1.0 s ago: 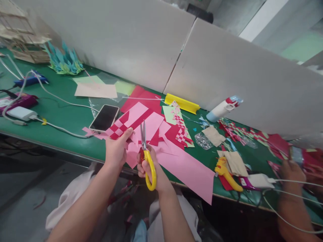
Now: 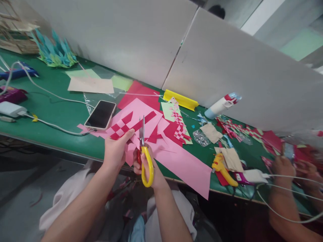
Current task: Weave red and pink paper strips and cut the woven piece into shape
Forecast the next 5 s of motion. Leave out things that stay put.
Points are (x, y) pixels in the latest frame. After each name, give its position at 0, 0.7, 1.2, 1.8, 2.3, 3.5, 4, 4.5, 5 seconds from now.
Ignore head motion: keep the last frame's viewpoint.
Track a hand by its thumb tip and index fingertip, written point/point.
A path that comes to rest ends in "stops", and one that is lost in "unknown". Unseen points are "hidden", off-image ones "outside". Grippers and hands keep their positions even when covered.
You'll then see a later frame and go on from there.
red and pink woven paper piece: (121, 130) (121, 130) (122, 130) (123, 129) (124, 130) (126, 131) (128, 132) (128, 131) (125, 130)
left hand: (135, 129)/(130, 125) (135, 129)/(131, 128) (135, 130)/(131, 129) (136, 130)/(131, 128) (137, 130)/(132, 129) (138, 132)/(134, 132) (142, 134)/(137, 134) (142, 132)/(137, 133) (138, 131)/(134, 130)
right hand: (140, 153)/(140, 149) (140, 153)/(140, 149) (140, 154)/(140, 148) (140, 152)/(140, 150) (141, 152)/(140, 149) (141, 153)/(142, 149) (148, 152)/(143, 146) stops

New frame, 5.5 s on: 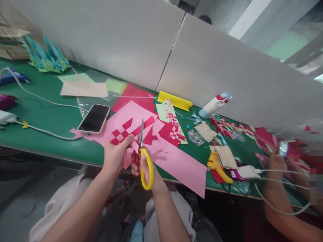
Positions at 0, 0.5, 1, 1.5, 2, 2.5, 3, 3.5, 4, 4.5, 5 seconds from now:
left hand: (134, 135)/(130, 133) (133, 135)/(130, 135) (133, 135)/(130, 135) (133, 135)/(130, 135) (133, 135)/(129, 134) (133, 134)/(128, 132) (125, 133)/(122, 133) (130, 134)/(126, 132) (130, 135)/(126, 135) (131, 136)/(127, 138) (132, 136)/(128, 139)
right hand: (142, 154)/(137, 149) (144, 152)/(137, 150) (144, 153)/(137, 152) (141, 153)/(136, 152) (140, 154)/(137, 156) (148, 154)/(137, 160) (149, 156)/(141, 152) (137, 159)/(133, 153) unknown

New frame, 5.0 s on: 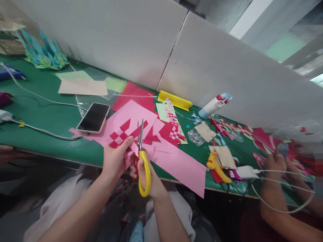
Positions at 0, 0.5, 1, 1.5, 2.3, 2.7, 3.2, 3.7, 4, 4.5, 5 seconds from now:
scissors with yellow and red handles: (141, 155) (141, 155) (144, 155) (143, 156) (144, 156) (143, 155) (145, 155) (161, 136) (166, 134) (165, 131) (162, 130)
red and pink woven paper piece: (120, 135) (119, 136) (121, 136) (121, 136) (121, 137) (121, 137) (120, 136) (128, 139) (131, 141) stops
left hand: (133, 137)/(129, 140) (134, 136)/(128, 140) (135, 137)/(130, 141) (135, 138)/(131, 142) (135, 138)/(131, 142) (136, 138)/(131, 142) (134, 137)/(129, 140) (141, 142)/(136, 144) (144, 144)/(138, 144) (144, 143)/(138, 145) (143, 143)/(141, 141)
right hand: (137, 157)/(135, 153) (136, 159)/(135, 154) (142, 157)/(135, 150) (142, 157)/(135, 152) (142, 156)/(136, 151) (138, 158)/(135, 155) (143, 157)/(138, 153) (153, 138)/(154, 138) (153, 138)/(159, 135) (152, 135)/(159, 131) (149, 137)/(158, 128)

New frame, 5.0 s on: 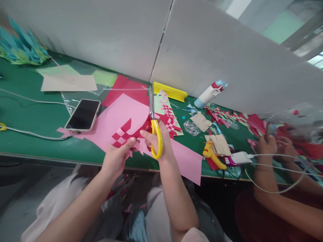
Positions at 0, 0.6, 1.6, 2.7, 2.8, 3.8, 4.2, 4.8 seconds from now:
scissors with yellow and red handles: (153, 124) (151, 125) (146, 130) (146, 130) (146, 130) (149, 133) (151, 139) (148, 166)
red and pink woven paper piece: (123, 136) (132, 151) (132, 160) (131, 159) (131, 159) (130, 160) (125, 157) (119, 160)
left hand: (135, 138)/(133, 136) (132, 141)/(133, 141) (137, 148)/(135, 146) (143, 152)/(134, 155) (143, 151)/(134, 155) (140, 148)/(139, 150) (133, 142)/(131, 143) (127, 143)/(125, 144)
right hand: (140, 131)/(150, 122) (140, 136)/(150, 124) (135, 141)/(145, 129) (135, 139)/(144, 128) (135, 139)/(144, 128) (138, 143)/(146, 131) (146, 143)/(149, 138) (146, 171)/(142, 163)

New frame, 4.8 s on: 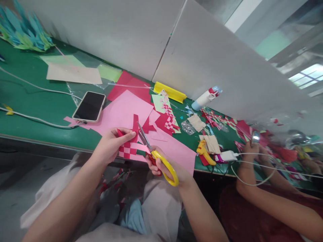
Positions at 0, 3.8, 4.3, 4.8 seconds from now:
red and pink woven paper piece: (128, 147) (127, 153) stops
left hand: (137, 133)/(133, 134) (140, 140)/(136, 143) stops

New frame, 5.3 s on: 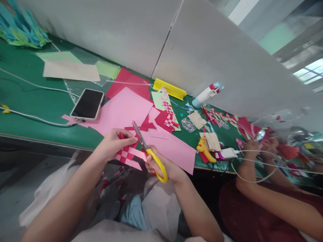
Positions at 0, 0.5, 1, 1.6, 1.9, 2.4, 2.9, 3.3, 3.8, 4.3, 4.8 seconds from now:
scissors with yellow and red handles: (148, 152) (159, 129) (156, 126) (158, 127) stops
red and pink woven paper piece: (126, 152) (126, 148) (127, 134) (133, 132) (134, 132) (135, 132) (143, 125) (149, 119) (150, 119) (149, 117) (146, 118)
left hand: (139, 139)/(135, 142) (138, 136)/(135, 139) (140, 140)/(138, 138) (132, 122)/(133, 120) (126, 130)/(121, 129) (131, 131)/(127, 131) (138, 123)/(134, 121) (135, 121)/(136, 128) (140, 131)/(139, 133) (146, 135)/(147, 134) (144, 130)/(146, 134)
right hand: (143, 152)/(145, 154) (159, 132)/(162, 127) (154, 128)/(156, 126) (155, 128)/(153, 130) (139, 134)/(143, 133) (139, 135)/(143, 132) (146, 125)/(144, 126) (153, 118)/(152, 125) (155, 117)/(153, 124) (154, 115)/(152, 120) (152, 116)/(150, 121)

